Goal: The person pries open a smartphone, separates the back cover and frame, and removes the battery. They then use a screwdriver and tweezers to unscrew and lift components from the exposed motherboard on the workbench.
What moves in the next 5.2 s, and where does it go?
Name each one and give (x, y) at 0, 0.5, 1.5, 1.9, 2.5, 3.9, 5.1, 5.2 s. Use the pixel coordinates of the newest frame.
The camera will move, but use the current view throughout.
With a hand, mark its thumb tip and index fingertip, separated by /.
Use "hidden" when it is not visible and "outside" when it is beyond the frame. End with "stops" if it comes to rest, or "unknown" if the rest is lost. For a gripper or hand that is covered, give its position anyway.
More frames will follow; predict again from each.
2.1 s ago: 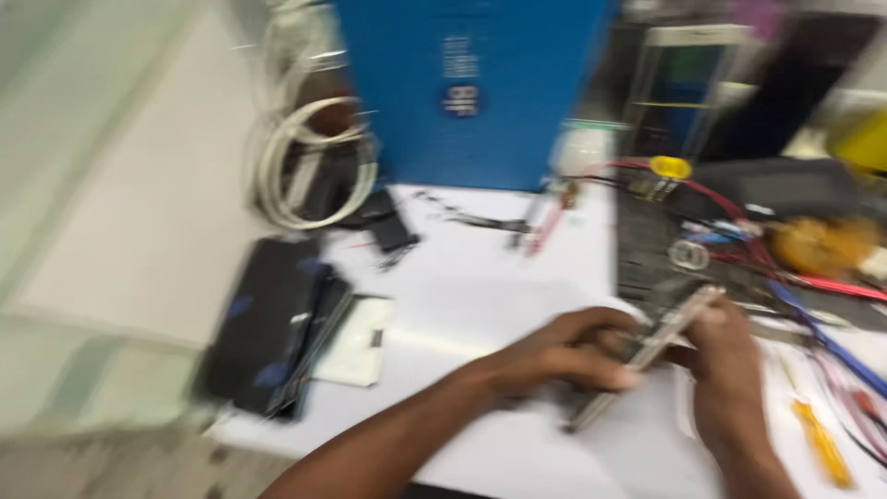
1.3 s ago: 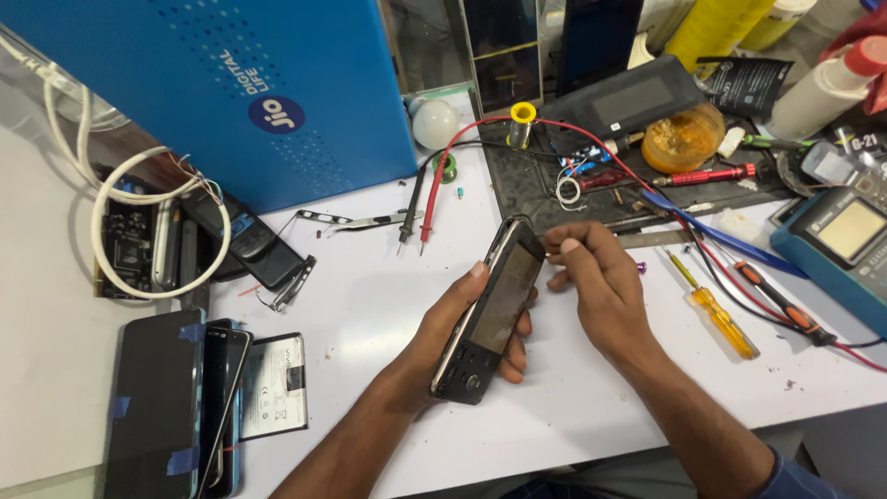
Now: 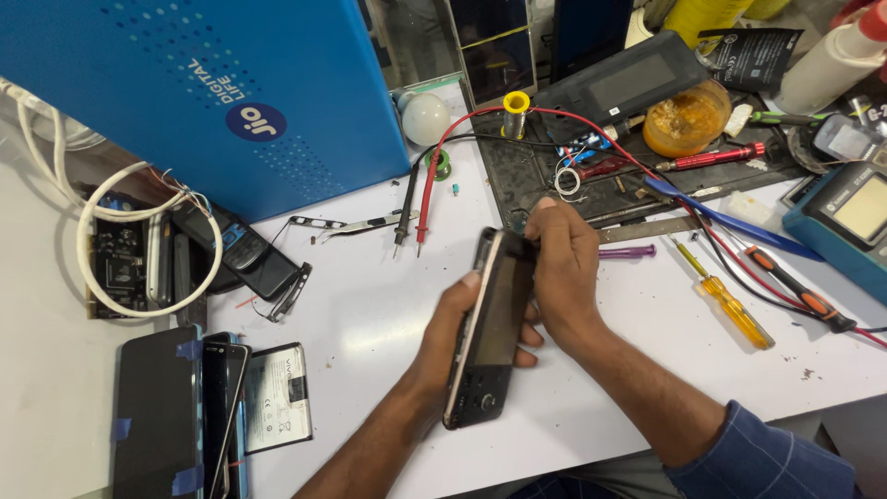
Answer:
smartphone body with motherboard: (485, 328) (484, 329) (484, 335) (486, 335) (462, 312) (446, 297) (437, 301) (437, 303)
black phone back frame: (492, 328) (490, 327) (491, 334) (492, 334) (466, 310) (448, 296) stops
worn silver phone battery: (499, 310) (494, 308) (497, 316) (500, 315) (464, 290) (442, 277) stops
left hand: (467, 276)/(527, 289) (457, 262)/(525, 283) (466, 273)/(531, 284) (464, 268)/(531, 283) (408, 250)/(490, 259) (383, 254)/(462, 242) (374, 268)/(451, 244) (376, 268)/(451, 246)
right hand: (549, 202)/(532, 238) (517, 211)/(518, 239) (522, 211)/(525, 248) (537, 211)/(534, 247) (514, 268)/(511, 292) (481, 277)/(496, 295) (460, 267)/(493, 298) (466, 262)/(491, 297)

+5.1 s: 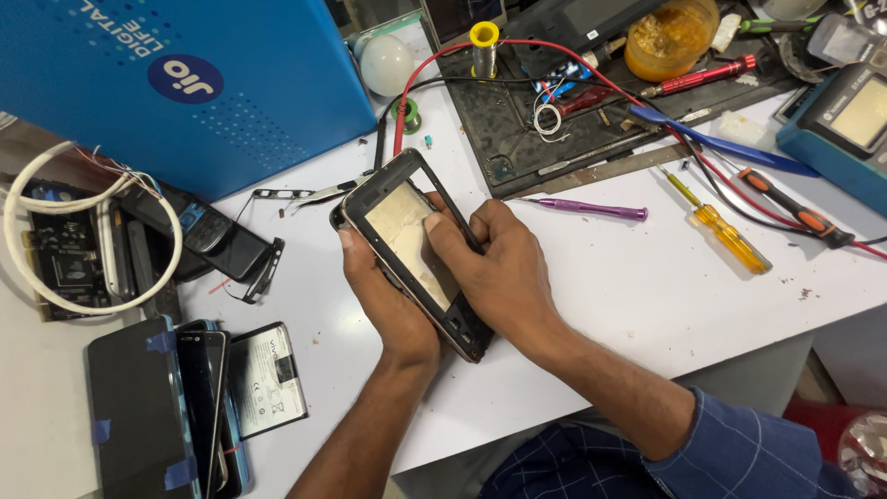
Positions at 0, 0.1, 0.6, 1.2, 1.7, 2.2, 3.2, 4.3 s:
smartphone body with motherboard: (414, 263) (415, 265) (414, 265) (410, 254) (407, 259) (408, 263) (432, 254) (461, 332)
black phone back frame: (420, 256) (422, 256) (424, 257) (422, 247) (430, 238) (440, 235) (572, 190) (491, 210)
worn silver phone battery: (412, 243) (414, 242) (414, 247) (412, 238) (417, 237) (413, 243) (425, 232) (446, 317)
left hand: (341, 234)/(423, 201) (343, 234)/(424, 203) (343, 248)/(408, 206) (330, 214)/(420, 195) (347, 215)/(427, 202) (349, 216)/(414, 201) (348, 207)/(451, 185) (390, 313)/(426, 314)
right hand: (436, 224)/(474, 254) (442, 218)/(472, 254) (431, 211)/(469, 258) (469, 259)/(476, 253) (445, 338)/(483, 235) (443, 335)/(498, 230) (639, 232)/(543, 230) (561, 196)/(512, 237)

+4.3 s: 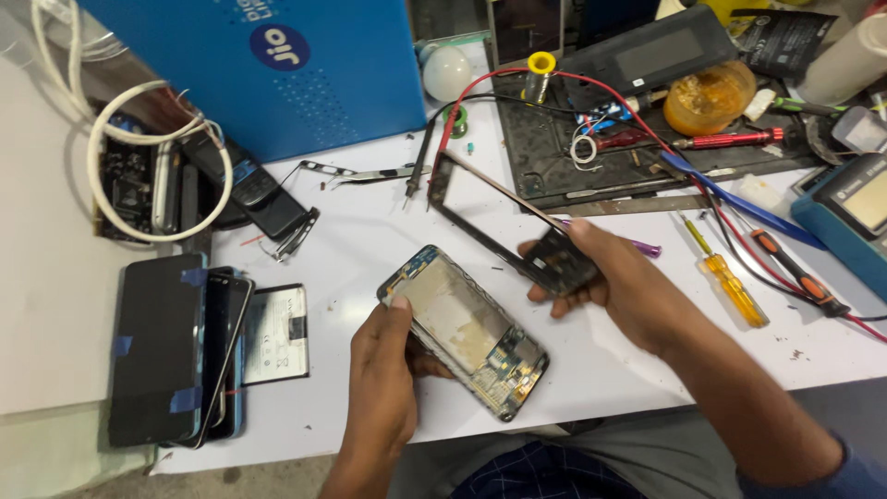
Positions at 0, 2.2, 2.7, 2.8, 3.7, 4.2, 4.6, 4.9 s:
smartphone body with motherboard: (463, 331) (510, 269) (477, 259) (477, 259) (529, 266) (522, 284) stops
black phone back frame: (511, 225) (416, 213) stops
worn silver phone battery: (452, 315) (525, 259) (485, 261) (484, 260) (513, 267) (511, 292) stops
left hand: (402, 299)/(433, 309) (524, 256)/(499, 209) (504, 206)/(479, 212) (504, 205)/(477, 211) (455, 248)/(477, 221) (450, 274)/(473, 247) (448, 290)/(475, 250) (441, 326)/(484, 254)

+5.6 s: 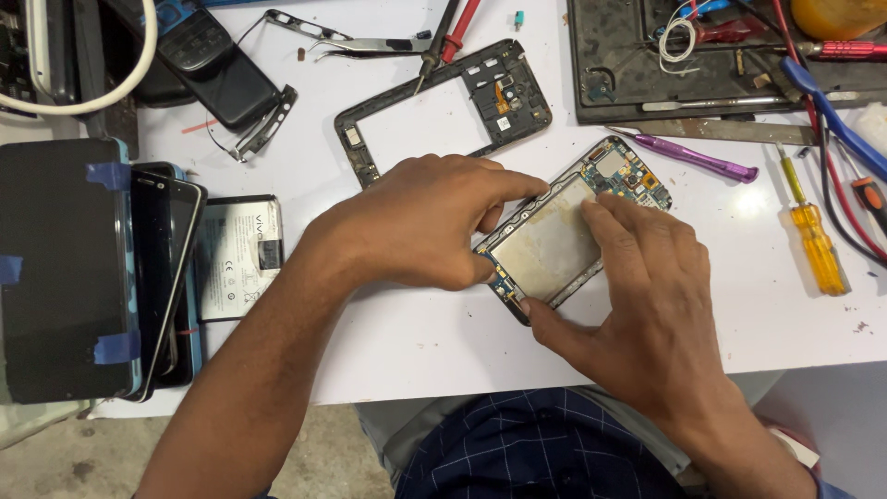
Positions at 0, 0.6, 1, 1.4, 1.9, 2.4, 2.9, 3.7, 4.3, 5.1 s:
smartphone body with motherboard: (572, 231) (572, 230) (570, 229) (574, 231) (574, 228) (559, 241) (559, 241) (553, 244) (546, 251) (538, 252)
worn silver phone battery: (553, 244) (556, 243) (554, 242) (560, 242) (565, 238) (587, 230) (566, 244) (545, 256) (544, 262) (538, 266)
left hand: (471, 273)/(538, 189) (472, 273)/(537, 188) (471, 272)/(538, 182) (488, 271)/(548, 200) (507, 267)/(543, 215) (543, 195)/(508, 205) (552, 186)/(504, 244) (526, 247)/(497, 247) (524, 249)/(497, 210) (520, 251)/(495, 223)
right hand: (538, 309)/(592, 205) (544, 308)/(595, 208) (543, 308)/(598, 204) (550, 309)/(608, 200) (554, 297)/(573, 243) (606, 272)/(619, 242) (575, 295)/(584, 266) (641, 240)/(627, 203) (593, 171)/(560, 162) (568, 179)/(551, 174)

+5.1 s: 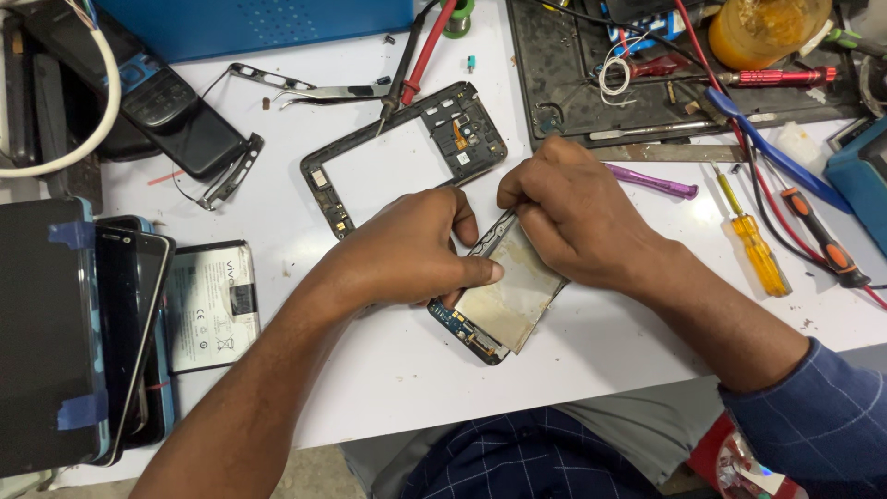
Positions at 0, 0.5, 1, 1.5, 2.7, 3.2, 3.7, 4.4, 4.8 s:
smartphone body with motherboard: (507, 274) (507, 274) (520, 271) (525, 277) (531, 279) (528, 286) stops
orange and black screwdriver: (819, 233) (819, 233) (819, 233) (811, 207) (789, 255) (701, 191) (673, 193) (655, 185) (648, 182)
left hand: (491, 274)/(465, 249) (491, 272)/(465, 243) (495, 270)/(464, 245) (521, 306)/(469, 239) (505, 331)/(518, 246) (518, 349)/(534, 247) (520, 351)/(536, 248) stops
right hand: (530, 204)/(514, 201) (534, 196)/(518, 190) (773, 195)/(778, 174) (810, 217)/(828, 210) (736, 250)/(698, 221) (655, 204)/(636, 213) (630, 211)/(615, 227) (611, 193)/(613, 223) (606, 185)/(606, 228)

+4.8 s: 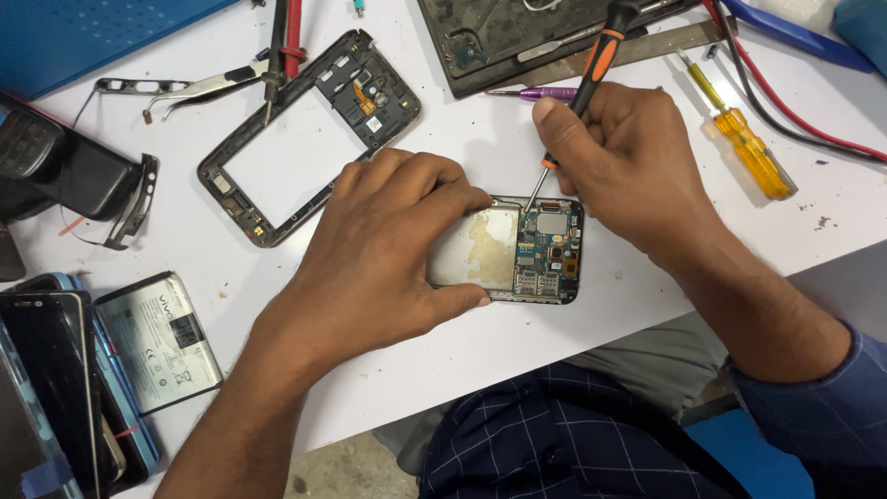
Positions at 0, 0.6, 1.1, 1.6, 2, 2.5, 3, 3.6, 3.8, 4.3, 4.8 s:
worn silver phone battery: (468, 248) (482, 237) (485, 237) (479, 259) (466, 250) (466, 247) (472, 251) (388, 143) (192, 3) outside outside
orange and black screwdriver: (583, 94) (580, 96) (578, 96) (585, 90) (588, 97) (568, 108) (569, 107) stops
left hand: (481, 314)/(480, 206) (482, 299)/(522, 260) (484, 304)/(521, 270) (485, 309)/(519, 233) (474, 302)/(478, 205) (475, 311)/(472, 203) (476, 299)/(470, 215) (364, 146)/(341, 108) (184, 36)/(128, 9) (137, 0)/outside outside/(75, 15)
right hand: (542, 108)/(559, 158) (539, 111)/(556, 159) (539, 104)/(556, 161) (556, 88)/(565, 155) (555, 102)/(579, 156) (565, 137)/(620, 149) (561, 140)/(610, 147) (560, 132)/(607, 146) stops

